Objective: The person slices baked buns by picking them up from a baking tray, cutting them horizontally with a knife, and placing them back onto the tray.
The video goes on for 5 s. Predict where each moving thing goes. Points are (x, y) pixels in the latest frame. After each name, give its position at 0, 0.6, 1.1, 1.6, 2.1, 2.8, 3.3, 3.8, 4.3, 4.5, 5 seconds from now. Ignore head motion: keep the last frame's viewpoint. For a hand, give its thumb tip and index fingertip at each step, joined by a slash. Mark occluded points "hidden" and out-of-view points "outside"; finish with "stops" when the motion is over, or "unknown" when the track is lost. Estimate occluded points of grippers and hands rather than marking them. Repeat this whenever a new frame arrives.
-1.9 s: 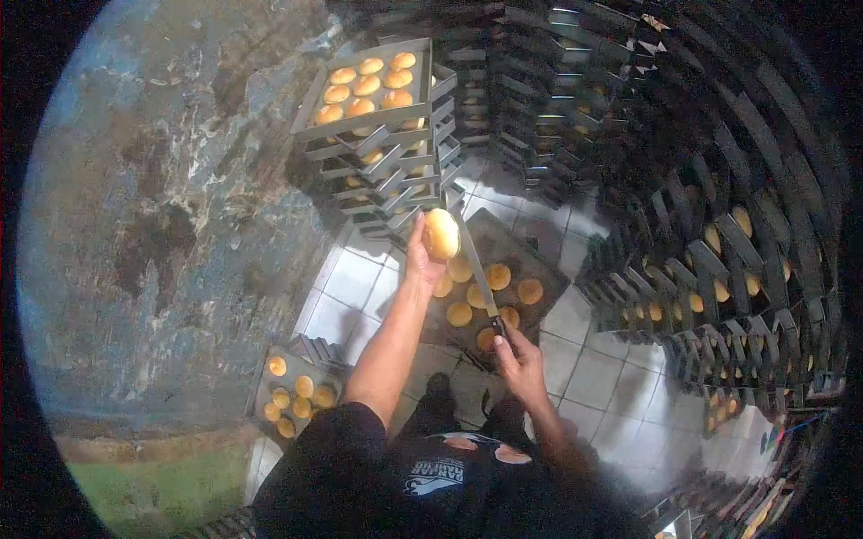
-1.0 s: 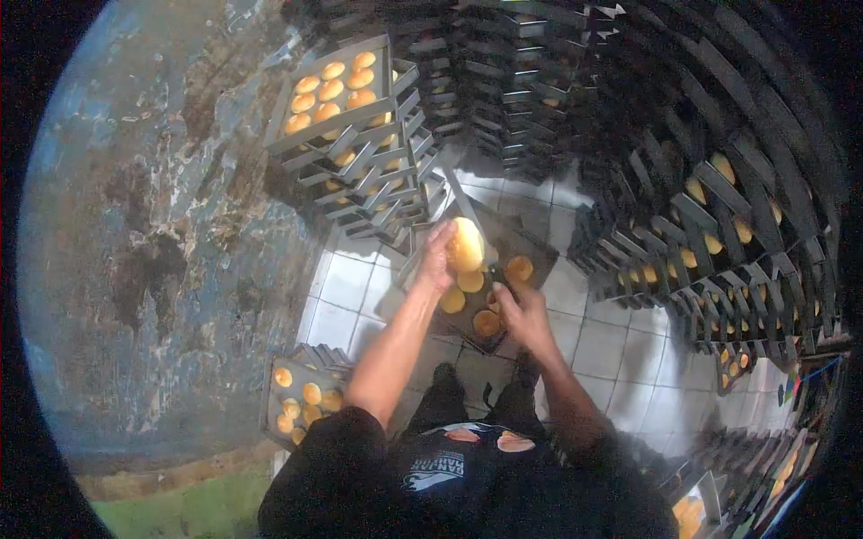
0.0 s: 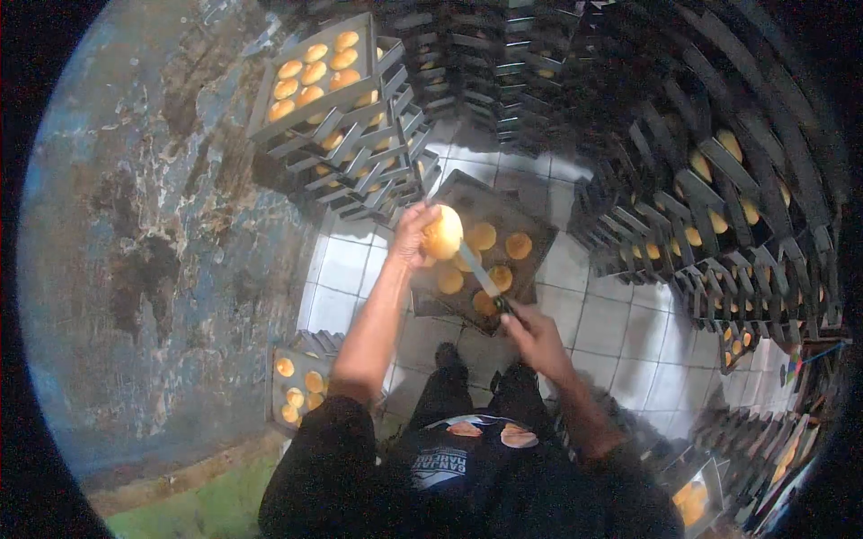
long knife with black handle: (481, 275) (479, 271) (501, 320) (521, 319) (503, 299) (374, 363) (413, 340) (533, 309) (472, 300) (386, 332) (313, 406)
dark metal baking tray: (481, 251) (481, 251) (481, 251) (469, 248) (434, 275) (306, 398) (301, 403) (301, 403) (301, 403) (301, 403) hidden
silver metal baking tray: hidden hidden hidden hidden hidden (462, 256) (462, 256) (462, 254) (385, 328) (324, 380) (288, 415)
round golden bun: (442, 232) (463, 244) (450, 221) (463, 217) (432, 228) (276, 383) (272, 386) (272, 386) (272, 386) (272, 386) hidden
round golden bun: hidden hidden hidden hidden hidden (467, 284) (467, 284) (466, 282) (391, 360) (341, 407) (308, 426)
round golden bun: hidden hidden hidden hidden hidden (436, 285) (436, 285) (439, 282) (359, 362) (318, 420) (304, 446)
round golden bun: hidden hidden hidden hidden hidden (432, 256) (432, 256) (431, 253) (347, 333) (296, 397) (282, 439)
round golden bun: hidden hidden hidden hidden hidden (430, 228) (430, 228) (429, 224) (342, 302) (279, 371) (263, 427)
round golden bun: hidden hidden hidden hidden hidden (467, 254) (467, 254) (465, 251) (385, 323) (321, 376) (291, 410)
round golden bun: hidden hidden hidden hidden hidden (496, 280) (496, 280) (497, 274) (428, 346) (365, 381) (315, 397)
left hand: (442, 210)/(446, 209) (458, 216)/(459, 218) (435, 195)/(447, 200) (466, 306)/(468, 308) (423, 335)/(427, 340) (338, 436)/(347, 440) (381, 375)/(386, 378) (488, 295)/(487, 289) (407, 383)/(410, 377) (367, 422)/(369, 412) (333, 422)/(331, 420)
right hand: (504, 319)/(503, 305) (492, 298)/(494, 284) (518, 360)/(519, 349) (534, 356)/(538, 348) (526, 328)/(525, 323) (396, 374)/(401, 372) (435, 364)/(441, 362) (551, 338)/(553, 334) (492, 314)/(490, 306) (421, 345)/(419, 340) (333, 422)/(342, 416)

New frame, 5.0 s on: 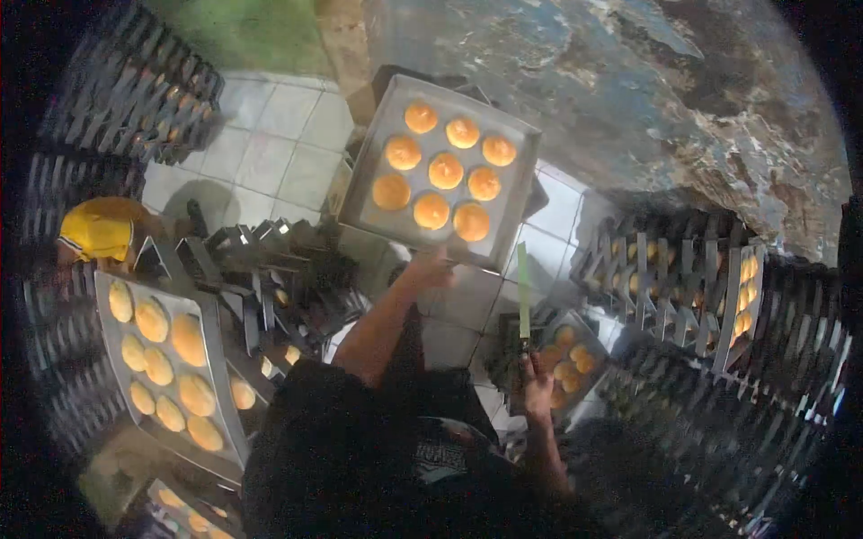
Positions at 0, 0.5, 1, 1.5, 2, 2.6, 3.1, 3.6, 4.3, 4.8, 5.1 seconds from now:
long knife with black handle: (525, 307) (527, 297) (576, 243) (616, 250) (626, 238) (637, 243) (624, 262) (597, 279) (496, 195) (490, 309) (490, 285)
round golden bun: (430, 210) (436, 215) (496, 184) (540, 149) (563, 151) (585, 219) (567, 222) (528, 204) (487, 203) (421, 223) (421, 223)
left hand: (441, 256)/(442, 251) (448, 228)/(438, 205) (486, 172)/(500, 166) (520, 107)/(554, 121) (573, 112)/(586, 127) (624, 200)/(617, 189) (609, 207)/(607, 194) (563, 183)/(560, 172) (495, 174)/(502, 172) (410, 185)/(411, 189) (406, 182)/(379, 182)
right hand: (523, 363)/(520, 361) (524, 357)/(525, 344) (584, 299)/(573, 277) (610, 323)/(610, 288) (615, 319)/(617, 282) (631, 312)/(633, 276) (628, 321)/(622, 287) (611, 342)/(603, 310) (518, 264)/(515, 240) (506, 354)/(503, 347) (506, 340)/(506, 329)

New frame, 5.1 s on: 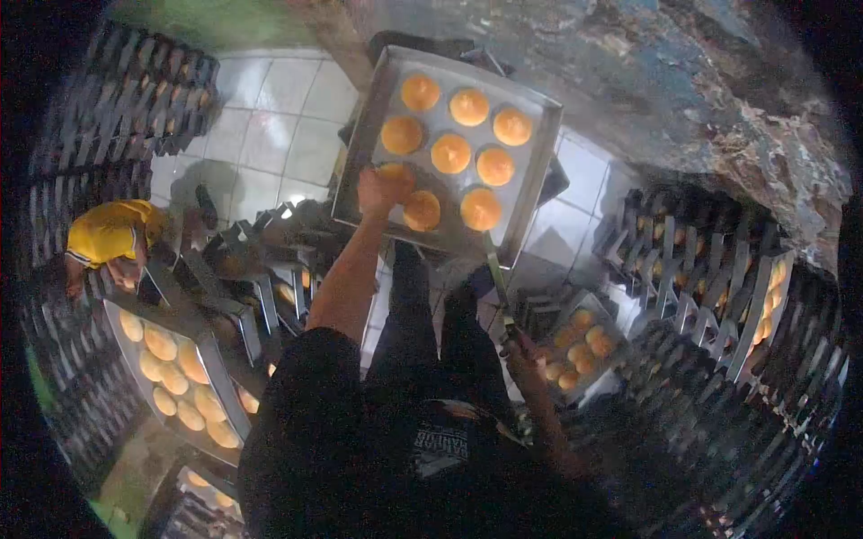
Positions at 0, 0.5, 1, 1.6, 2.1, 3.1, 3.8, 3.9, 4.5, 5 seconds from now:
long knife with black handle: (499, 283) (529, 253) (585, 284) (618, 283) (585, 343) (471, 268) (477, 276) (476, 268) (559, 221) (619, 272)
round golden bun: (394, 181) (460, 201) (543, 262) (572, 303) (531, 283) (431, 218) (373, 198) stops
round golden bun: (401, 135) (401, 135) (401, 135) (401, 135) hidden hidden (398, 133) (401, 133) (450, 124) (561, 192)
left hand: (403, 171)/(374, 170) (424, 169)/(447, 154) (478, 193)/(525, 177) (564, 225)/(580, 204) (524, 217)/(536, 191) (420, 180)/(430, 161) (394, 136)/(373, 136) (403, 123)/(381, 122) (421, 103)/(454, 100) (539, 143)/(560, 135)
right hand: (512, 344)/(514, 331) (543, 320)/(540, 293) (584, 366)/(586, 330) (614, 363)/(613, 321) (600, 390)/(593, 352) (506, 321)/(499, 291) (500, 333)/(497, 324) (497, 328)/(492, 317) (567, 283)/(554, 261) (608, 356)/(610, 319)

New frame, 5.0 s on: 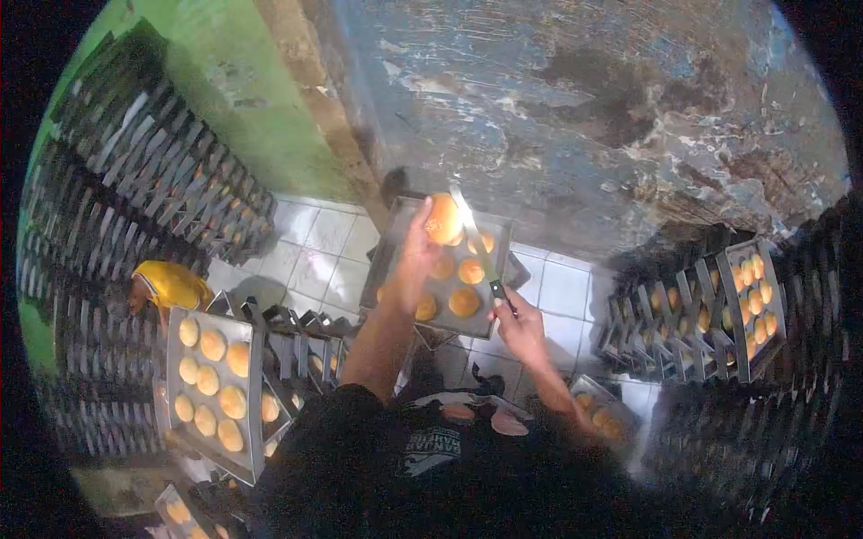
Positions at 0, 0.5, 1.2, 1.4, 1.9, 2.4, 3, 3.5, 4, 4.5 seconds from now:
long knife with black handle: (479, 245) (480, 243) (462, 262) (455, 246) (440, 252) (428, 275) (464, 330) (464, 255) (472, 241) (484, 241)
round golden bun: (444, 220) (457, 237) (433, 237) (449, 248) (433, 247) (423, 251) (397, 264) stops
round golden bun: (416, 226) (416, 226) (416, 226) (416, 226) (416, 226) (416, 226) (421, 228) (423, 216) (434, 205) (456, 226)
left hand: (426, 200)/(441, 200) (450, 213)/(459, 211) (432, 215)/(439, 209) (449, 230)/(457, 221) (428, 222)/(433, 214) (406, 230)/(414, 230) (420, 217)/(412, 218) (413, 201)/(423, 207) (410, 180)/(431, 184) (433, 193)/(457, 205)
right hand: (499, 301)/(497, 284) (497, 293)/(495, 280) (486, 307)/(485, 291) (477, 286)/(477, 268) (455, 285)/(455, 272) (434, 291)/(434, 283) (472, 365)/(470, 364) (475, 296)/(475, 289) (491, 298)/(493, 279) (503, 302)/(505, 282)

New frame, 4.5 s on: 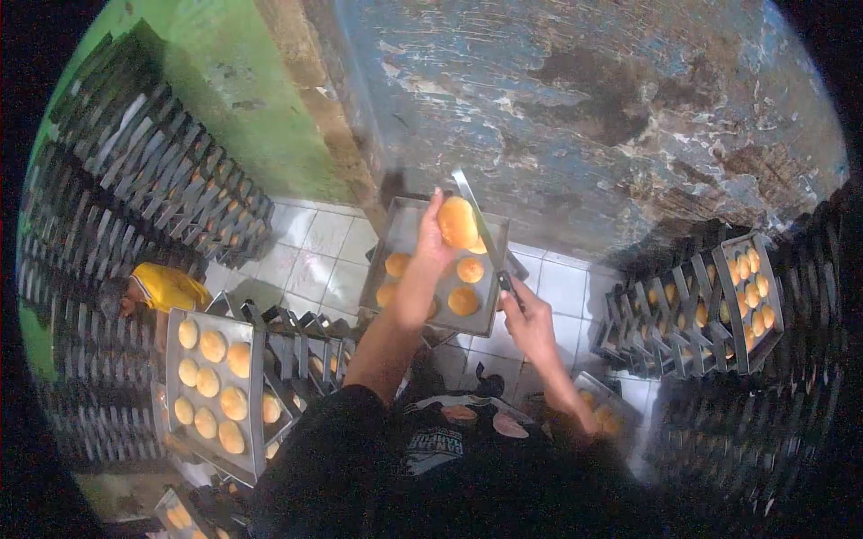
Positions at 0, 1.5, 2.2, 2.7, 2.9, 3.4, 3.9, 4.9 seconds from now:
long knife with black handle: (485, 236) (460, 267) (430, 270) (472, 320) (478, 315) (488, 272) (480, 253) (492, 232)
round golden bun: (457, 222) (442, 241) (426, 252) (400, 234) stops
round golden bun: (440, 266) (440, 266) (440, 266) (440, 266) (440, 267) (446, 255) (444, 217) (473, 233)
left hand: (435, 190)/(458, 202) (435, 210)/(443, 214) (402, 221)/(415, 227) (421, 227)/(411, 228) (444, 254)/(437, 249) (450, 240)/(447, 243) (423, 195)/(440, 197) (471, 210)/(473, 208)
right hand: (506, 295)/(507, 276) (474, 297)/(474, 284) (434, 283)/(437, 274) (483, 362)/(484, 351) (487, 358)/(487, 346) (498, 313)/(494, 311) (498, 305)/(496, 290) (505, 275)/(504, 258)

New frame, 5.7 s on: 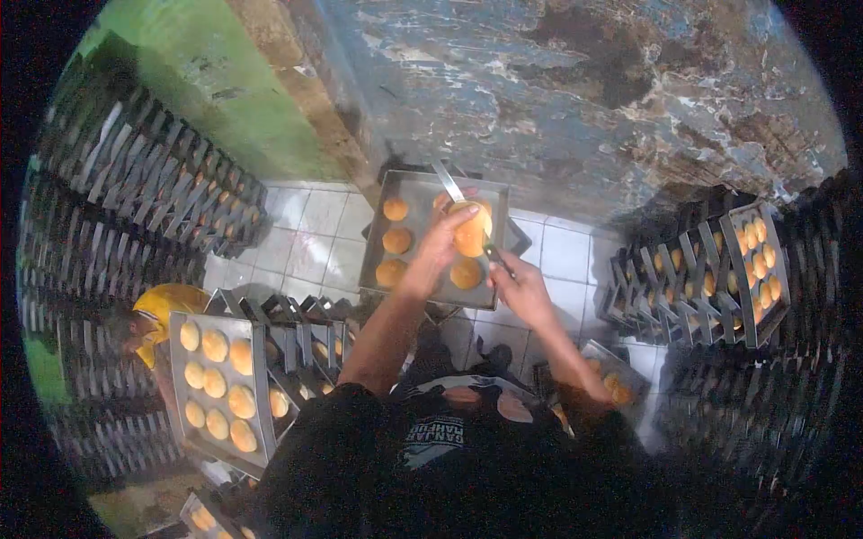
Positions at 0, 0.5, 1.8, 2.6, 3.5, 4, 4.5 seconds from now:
long knife with black handle: (475, 225) (454, 233) (509, 311) (486, 224) (499, 225) (506, 219) (508, 229)
round golden bun: (471, 229) (443, 219) (417, 240) stops
round golden bun: (465, 274) (465, 274) (466, 278) (444, 200) (457, 190) (462, 188) (465, 192)
left hand: (474, 208)/(470, 191) (441, 201)/(438, 187) (476, 274)/(466, 263) (414, 183)/(440, 180) (430, 170)/(454, 169) (435, 168)/(458, 168) (438, 171)/(461, 171)
right hand: (496, 267)/(492, 248) (470, 265)/(468, 250) (518, 355)/(519, 350) (510, 291)/(509, 270) (520, 293)/(520, 270) (529, 292)/(532, 272) (528, 300)/(531, 276)

